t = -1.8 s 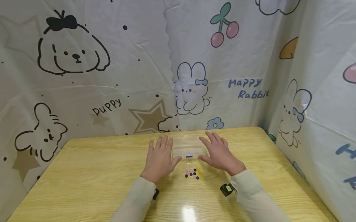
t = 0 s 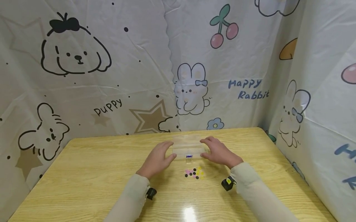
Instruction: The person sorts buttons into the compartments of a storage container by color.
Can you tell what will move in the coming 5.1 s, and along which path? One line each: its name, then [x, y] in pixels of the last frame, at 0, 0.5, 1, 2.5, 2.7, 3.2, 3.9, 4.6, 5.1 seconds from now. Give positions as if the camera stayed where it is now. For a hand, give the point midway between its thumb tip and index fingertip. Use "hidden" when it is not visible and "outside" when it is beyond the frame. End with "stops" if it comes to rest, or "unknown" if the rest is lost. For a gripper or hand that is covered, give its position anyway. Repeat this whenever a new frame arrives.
right hand: [200, 147] [197, 147] [191, 146] [183, 148] [184, 148] [192, 147] [198, 146] [202, 150] [201, 156]

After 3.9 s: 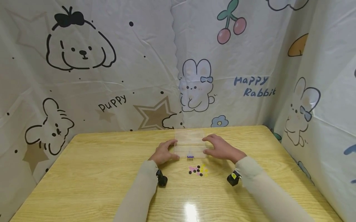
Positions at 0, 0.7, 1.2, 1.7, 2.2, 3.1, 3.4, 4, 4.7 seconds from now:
right hand: [202, 144] [207, 147] [206, 153] [204, 159] [203, 162] [202, 163] [203, 163] [204, 163] [204, 158]

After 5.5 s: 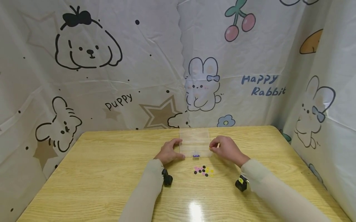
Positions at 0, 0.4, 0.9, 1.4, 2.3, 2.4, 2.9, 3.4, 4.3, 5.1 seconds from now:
yellow button: [210, 148] [210, 144] [204, 141] [199, 139] [197, 142] [196, 142] [196, 143] hidden hidden hidden
right hand: [209, 148] [209, 144] [204, 140] [199, 138] [196, 141] [196, 141] [196, 142] [196, 141] [198, 145] [194, 160]

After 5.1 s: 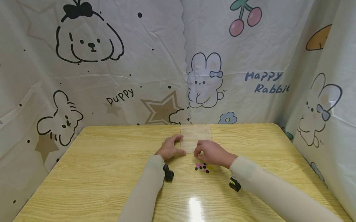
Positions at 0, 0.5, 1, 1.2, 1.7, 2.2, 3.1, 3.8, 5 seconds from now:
black button: [196, 169] [196, 169] [196, 169] [196, 169] [196, 169] [196, 169] [198, 160] [206, 143] [206, 145]
right hand: [196, 156] [195, 165] [195, 166] [195, 167] [195, 167] [196, 167] [197, 159] [205, 143] [205, 144]

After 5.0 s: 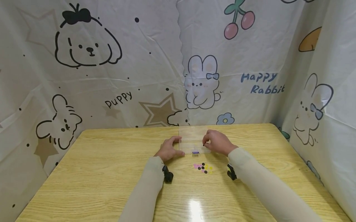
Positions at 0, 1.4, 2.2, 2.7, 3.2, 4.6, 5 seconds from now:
right hand: [203, 144] [202, 146] [197, 158] [197, 163] [197, 164] [200, 163] [200, 161]

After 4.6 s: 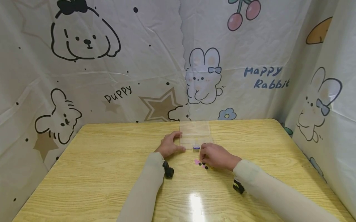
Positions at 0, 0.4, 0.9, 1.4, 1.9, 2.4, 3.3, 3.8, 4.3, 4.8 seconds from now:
pink button: [201, 160] [201, 159] [202, 153] [208, 143] [210, 139] [197, 138] [189, 141] [188, 142] [186, 142] hidden
right hand: [201, 160] [200, 157] [202, 153] [207, 143] [208, 139] [196, 138] [189, 140] [187, 141] [185, 141] [188, 139]

